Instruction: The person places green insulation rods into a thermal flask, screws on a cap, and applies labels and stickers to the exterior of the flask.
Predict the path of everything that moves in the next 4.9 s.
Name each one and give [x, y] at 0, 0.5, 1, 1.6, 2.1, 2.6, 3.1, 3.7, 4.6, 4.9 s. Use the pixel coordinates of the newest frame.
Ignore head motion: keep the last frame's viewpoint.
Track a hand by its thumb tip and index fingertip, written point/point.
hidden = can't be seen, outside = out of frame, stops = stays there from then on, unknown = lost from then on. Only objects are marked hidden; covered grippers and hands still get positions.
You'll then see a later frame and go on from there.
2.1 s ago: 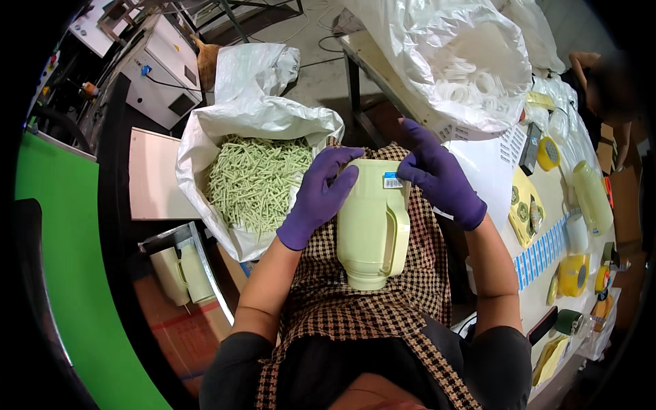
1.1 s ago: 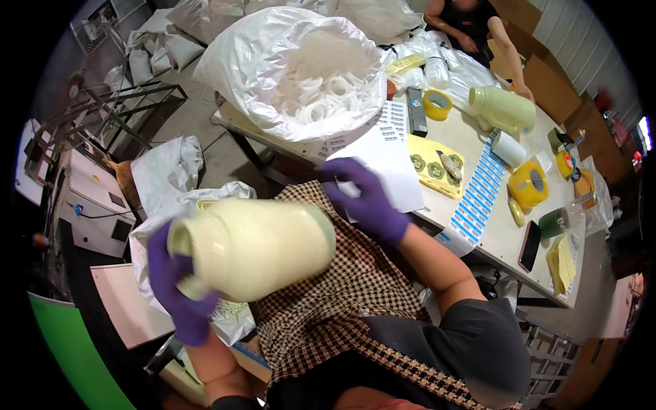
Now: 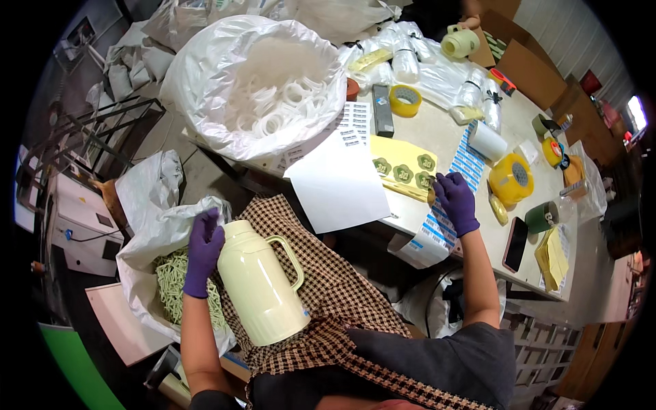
pale green thermal flask: [259, 284] [258, 281] [258, 281] [258, 281] [258, 281] [258, 281] [267, 282] [278, 282] [282, 286] [276, 279]
green flower sticker: [424, 180] [423, 180] [422, 180] [462, 122] [266, 286] [274, 287] [277, 289] hidden hidden hidden
left hand: [223, 230]/[218, 214] [429, 214]/[434, 186] [418, 214]/[423, 189] [378, 198]/[386, 172] [215, 277]/[196, 255] [232, 287]/[203, 259] [228, 249]/[210, 218] [259, 212]/[251, 204] [293, 198]/[301, 184] [214, 229]/[215, 211]
right hand: [436, 185]/[438, 177] [448, 187]/[448, 169] [434, 181]/[433, 171] [459, 160]/[458, 140] [293, 304]/[271, 291] [304, 303]/[277, 294] [326, 291]/[309, 267] [318, 166]/[317, 157] [331, 136]/[326, 134] [308, 234]/[293, 220]

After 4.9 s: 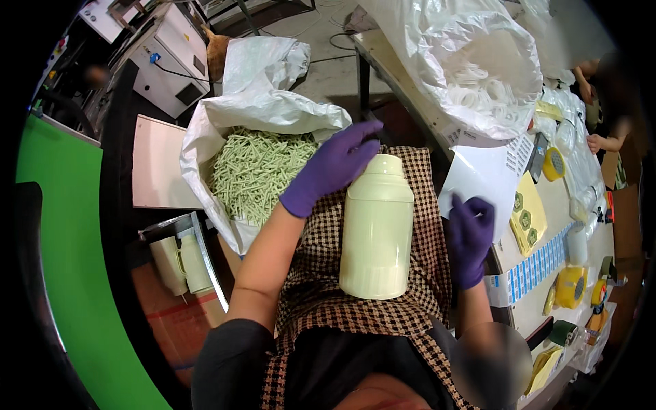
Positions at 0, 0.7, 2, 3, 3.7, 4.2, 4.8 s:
pale green thermal flask: [377, 228] [375, 230] [612, 128] stops
pale green thermal flask: [195, 264] [195, 264] [195, 264] [178, 246] [348, 226] [397, 212] [348, 218]
left hand: [376, 146]/[380, 130] [384, 209]/[378, 151] [335, 205]/[340, 187] [204, 265]/[204, 269] [302, 181]/[337, 172] [355, 217]/[362, 188] [313, 202]/[328, 184]
right hand: [451, 214]/[454, 195] [401, 233]/[395, 216] [538, 199]/[542, 181] [438, 197]/[432, 184] [432, 230]/[457, 189] [480, 219]/[477, 195] [439, 229]/[457, 194]

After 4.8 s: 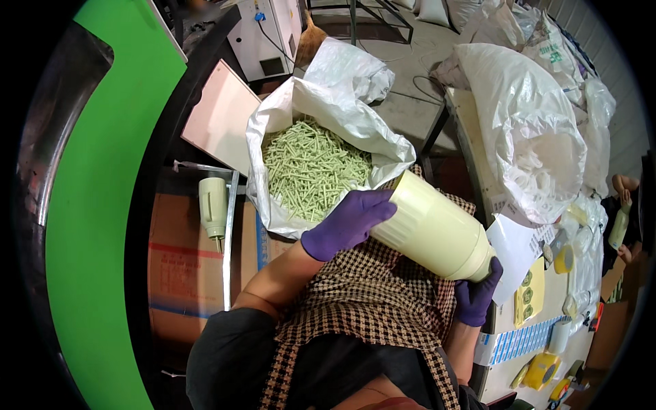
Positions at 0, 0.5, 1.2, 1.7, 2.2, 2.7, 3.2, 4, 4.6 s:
pale green thermal flask: [433, 228] [402, 204] [381, 209] [395, 165] [408, 191] [379, 191] [430, 191] [493, 256] [462, 245]
thin green plastic rod: hidden [405, 248] [377, 233] hidden hidden hidden hidden hidden hidden
left hand: [393, 208]/[402, 200] [371, 245]/[349, 170] [383, 252]/[373, 213] [343, 183]/[315, 139] [361, 236]/[347, 191] [366, 239]/[350, 173] [387, 240]/[388, 199] [390, 288]/[407, 294] [381, 285]/[393, 292]
right hand: [467, 273]/[490, 249] [379, 250]/[406, 191] [361, 263]/[365, 244] [414, 226]/[417, 192] [544, 167]/[547, 166] [407, 239]/[405, 220] [370, 235]/[368, 225] [484, 338]/[506, 332] [488, 340]/[498, 338]

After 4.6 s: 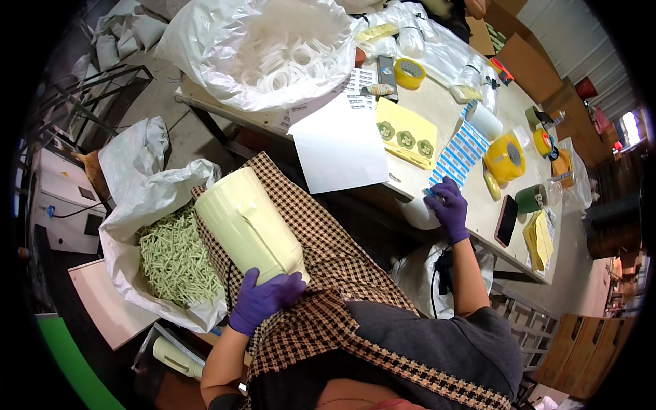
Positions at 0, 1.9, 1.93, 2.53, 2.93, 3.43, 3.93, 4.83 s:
pale green thermal flask: [251, 228] [271, 255] [276, 254] [275, 248] [283, 241] [277, 247] [267, 249] [275, 247]
green flower sticker: [385, 130] [390, 129] [390, 129] [407, 132] [290, 253] [277, 258] hidden hidden
left hand: [286, 286]/[297, 282] [195, 212]/[231, 189] [204, 207]/[236, 189] [197, 211]/[231, 184] [211, 195]/[241, 183] [207, 208]/[222, 195] [237, 188]/[223, 189] [339, 167]/[324, 139]
right hand: [427, 200]/[431, 189] [388, 126]/[392, 123] [389, 127]/[392, 123] [421, 119]/[414, 118] [287, 239]/[282, 235] [278, 257]/[271, 220] [374, 106]/[371, 85] [327, 126]/[322, 115]

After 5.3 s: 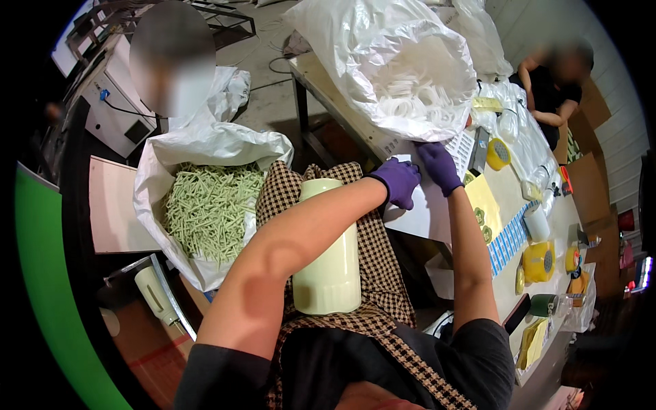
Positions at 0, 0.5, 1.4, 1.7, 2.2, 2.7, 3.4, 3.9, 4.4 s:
pale green thermal flask: [326, 251] [326, 251] [322, 251] [322, 246] [414, 223] hidden hidden [523, 178] [523, 178]
pale green thermal flask: [156, 295] [156, 295] [156, 295] [156, 295] [156, 295] [162, 289] [182, 270] [218, 238] [260, 232]
small black-print brand label: hidden [382, 217] [334, 234] [329, 232] hidden hidden hidden hidden hidden
left hand: [408, 205]/[412, 182] [340, 143]/[343, 131] [321, 234]/[313, 191] [309, 234]/[298, 196] [214, 271]/[211, 259] [175, 303]/[185, 312] [143, 372]/[139, 379] [230, 290]/[203, 266] [215, 282]/[219, 260]
right hand: [423, 151]/[421, 144] [389, 233]/[387, 212] [348, 253]/[334, 234] [438, 191]/[434, 167] [460, 183]/[447, 179] [495, 183]/[492, 168] [435, 167]/[428, 155] [274, 232]/[264, 183] [322, 225]/[303, 188]

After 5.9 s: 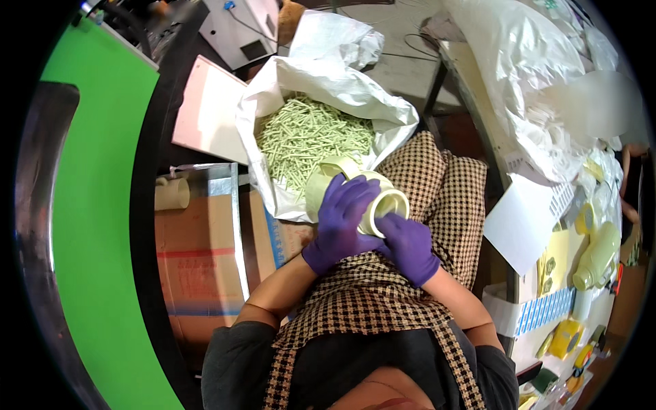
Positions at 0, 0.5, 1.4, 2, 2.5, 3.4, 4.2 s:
pale green thermal flask: [354, 195] [307, 144] [346, 191] [353, 184] [350, 184] [400, 200] [436, 207]
white plastic ring: hidden hidden [398, 190] [375, 206] hidden hidden hidden
strip of blue barcode labels: [543, 311] [543, 311] [543, 311] [543, 311] [543, 311] [543, 311] [555, 301]
left hand: [386, 233]/[379, 193] [304, 151]/[259, 106] [362, 216]/[320, 159] [375, 221]/[365, 174] [384, 225]/[373, 170] [399, 238]/[410, 197] [386, 276]/[399, 279]
right hand: [375, 245]/[375, 223] [453, 188]/[455, 160] [416, 206]/[408, 186] [376, 230]/[372, 212] [379, 215]/[373, 207] [386, 232]/[386, 230] [519, 302]/[523, 304]

